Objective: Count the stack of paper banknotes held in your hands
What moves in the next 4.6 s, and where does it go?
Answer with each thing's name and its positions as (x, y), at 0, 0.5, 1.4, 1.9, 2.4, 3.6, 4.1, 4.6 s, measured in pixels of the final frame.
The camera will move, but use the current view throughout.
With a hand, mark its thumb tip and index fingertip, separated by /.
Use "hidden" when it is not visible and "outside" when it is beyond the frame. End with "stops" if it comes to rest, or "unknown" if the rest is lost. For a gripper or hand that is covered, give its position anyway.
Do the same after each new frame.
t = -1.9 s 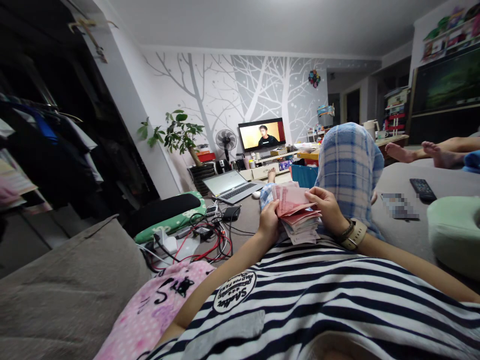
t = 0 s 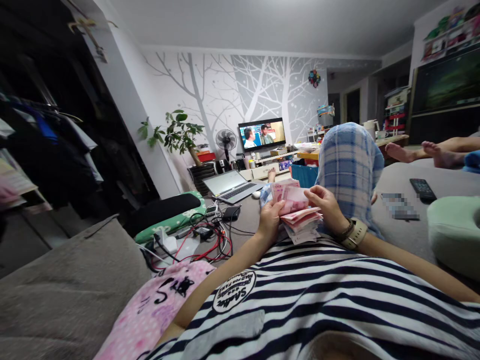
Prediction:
left hand: (288, 200)/(286, 200) (279, 198)/(280, 204) (284, 200)/(283, 205) (288, 199)/(284, 202) unknown

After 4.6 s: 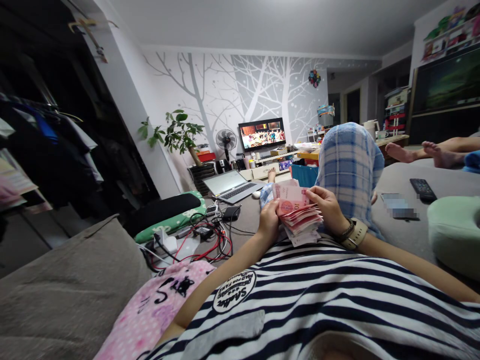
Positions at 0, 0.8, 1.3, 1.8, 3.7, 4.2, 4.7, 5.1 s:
stack of paper banknotes: (298, 213) (298, 213) (298, 213) (299, 214) (300, 215) (294, 211) (304, 198) (289, 214)
right hand: (302, 190)/(308, 201) (305, 188)/(307, 201) (300, 192)/(310, 202) (301, 192)/(309, 203) (301, 192)/(308, 204) (296, 216)/(291, 204) (307, 186)/(302, 184) (287, 213)/(281, 205)

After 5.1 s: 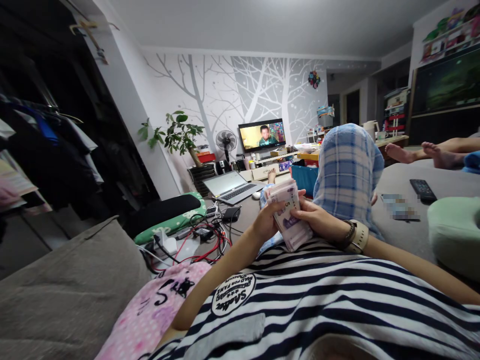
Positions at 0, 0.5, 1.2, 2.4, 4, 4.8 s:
stack of paper banknotes: (289, 215) (284, 214) (283, 214) (279, 206) (282, 208) (284, 212)
left hand: (289, 204)/(300, 198) (283, 206)/(288, 192) (274, 200)/(284, 179) (273, 194)/(286, 186) (277, 195)/(283, 192) (288, 199)/(288, 199)
right hand: (286, 214)/(281, 207) (284, 224)/(281, 224) (283, 227)/(280, 227) (285, 216)/(291, 203) (290, 231)/(281, 216) (280, 212)/(272, 185)

